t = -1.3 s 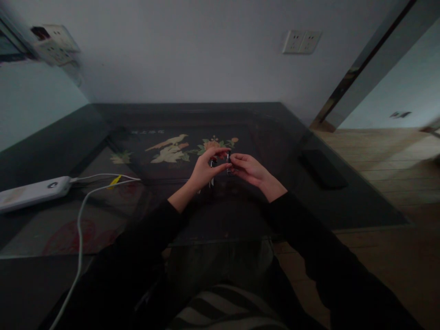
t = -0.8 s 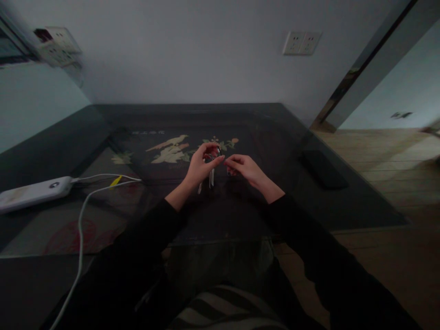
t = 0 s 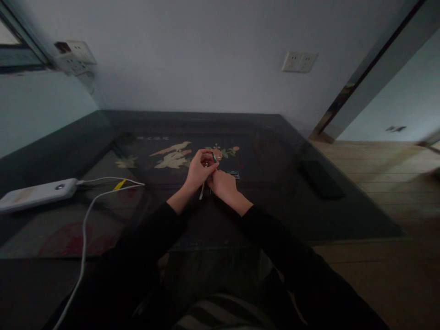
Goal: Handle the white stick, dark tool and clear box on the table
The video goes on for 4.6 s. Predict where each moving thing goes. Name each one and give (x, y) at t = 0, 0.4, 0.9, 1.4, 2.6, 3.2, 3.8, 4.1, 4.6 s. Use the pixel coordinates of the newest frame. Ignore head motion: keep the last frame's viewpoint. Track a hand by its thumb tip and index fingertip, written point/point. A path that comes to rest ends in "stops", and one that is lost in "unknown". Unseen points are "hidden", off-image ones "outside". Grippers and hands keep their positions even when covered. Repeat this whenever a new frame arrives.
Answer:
black and silver razor: (211, 183) (211, 184) (217, 174) (238, 167) stops
left hand: (217, 165)/(212, 154) (218, 164)/(212, 154) (215, 161)/(209, 153) (220, 162)/(216, 156) (224, 168)/(220, 157) (226, 170)/(221, 157) stops
right hand: (211, 178)/(212, 175) (211, 177)/(212, 179) (215, 176)/(215, 172) (235, 168)/(237, 160) (232, 168)/(226, 165) stops

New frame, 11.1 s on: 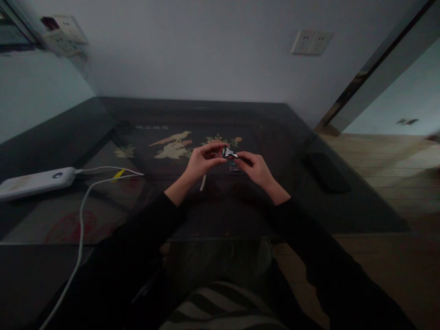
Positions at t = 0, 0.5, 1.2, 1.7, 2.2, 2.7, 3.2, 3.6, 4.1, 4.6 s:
black and silver razor: (236, 156) (236, 157) (236, 158) (236, 158) (235, 157) (235, 157) (238, 153) (242, 152) (248, 151) (267, 161)
left hand: (228, 161)/(227, 147) (228, 163)/(226, 149) (227, 166)/(225, 152) (228, 166)/(225, 152) (228, 164)/(224, 151) (228, 164)/(224, 151) (226, 161)/(225, 145) (224, 162)/(227, 158) (221, 164)/(225, 163) (223, 169)/(226, 169)
right hand: (231, 160)/(228, 159) (233, 160)/(229, 158) (234, 161)/(229, 159) (233, 161)/(229, 159) (233, 161)/(229, 159) (232, 160)/(229, 160) (235, 156)/(234, 156) (239, 155)/(239, 154) (244, 155)/(244, 150) (265, 158)/(263, 147)

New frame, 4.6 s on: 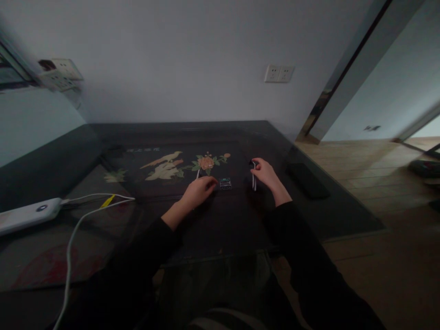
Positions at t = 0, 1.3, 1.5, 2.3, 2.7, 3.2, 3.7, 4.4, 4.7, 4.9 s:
black and silver razor: (254, 175) (252, 182) (252, 183) (248, 182) stops
small clear plastic box: (225, 182) (225, 182) (225, 182) (224, 184) (224, 184) (222, 188) stops
right hand: (252, 171)/(250, 162) (250, 179)/(248, 173) (250, 177)/(250, 172) (226, 189)/(224, 180) (225, 189)/(223, 182) (220, 196)/(219, 187) (220, 197)/(219, 188) (221, 187)/(221, 189) stops

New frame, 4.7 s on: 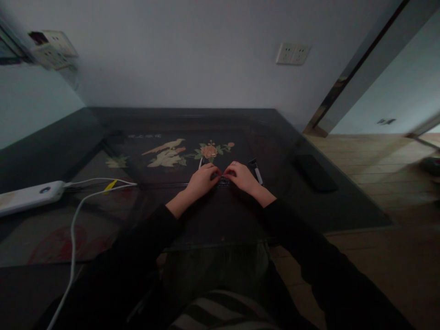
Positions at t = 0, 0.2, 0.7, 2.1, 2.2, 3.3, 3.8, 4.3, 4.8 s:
left hand: (219, 177)/(220, 177) (219, 175)/(221, 174) (224, 171)/(225, 166) (220, 176)/(226, 168) (220, 177)/(226, 169) (222, 176)/(221, 177) (221, 177)/(221, 178) (223, 185)/(221, 174) (222, 187)/(221, 176)

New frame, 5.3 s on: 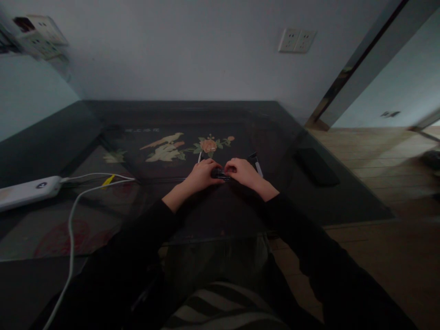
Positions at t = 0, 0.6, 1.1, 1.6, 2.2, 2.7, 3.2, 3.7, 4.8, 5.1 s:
white stick: (200, 158) (200, 158) (200, 158) (200, 158) (200, 158) (200, 158) (200, 158) (198, 173) (207, 174) (220, 175)
small clear plastic box: (223, 175) (223, 175) (223, 176) (223, 175) (223, 175) (223, 174) (224, 173) (225, 174) (270, 166) (269, 167)
left hand: (222, 182)/(221, 171) (222, 181)/(221, 171) (222, 181)/(221, 171) (222, 181)/(221, 170) (222, 181)/(221, 171) (222, 181)/(221, 170) (223, 179)/(221, 169) (200, 161)/(196, 166) (210, 167)/(205, 174) (221, 166)/(216, 174)
right hand: (225, 173)/(224, 174) (223, 172)/(224, 174) (223, 172)/(224, 173) (222, 172)/(225, 173) (222, 173)/(224, 172) (222, 173)/(223, 169) (224, 168)/(225, 164) (223, 184)/(220, 171) (269, 173)/(266, 165) (266, 173)/(263, 163)

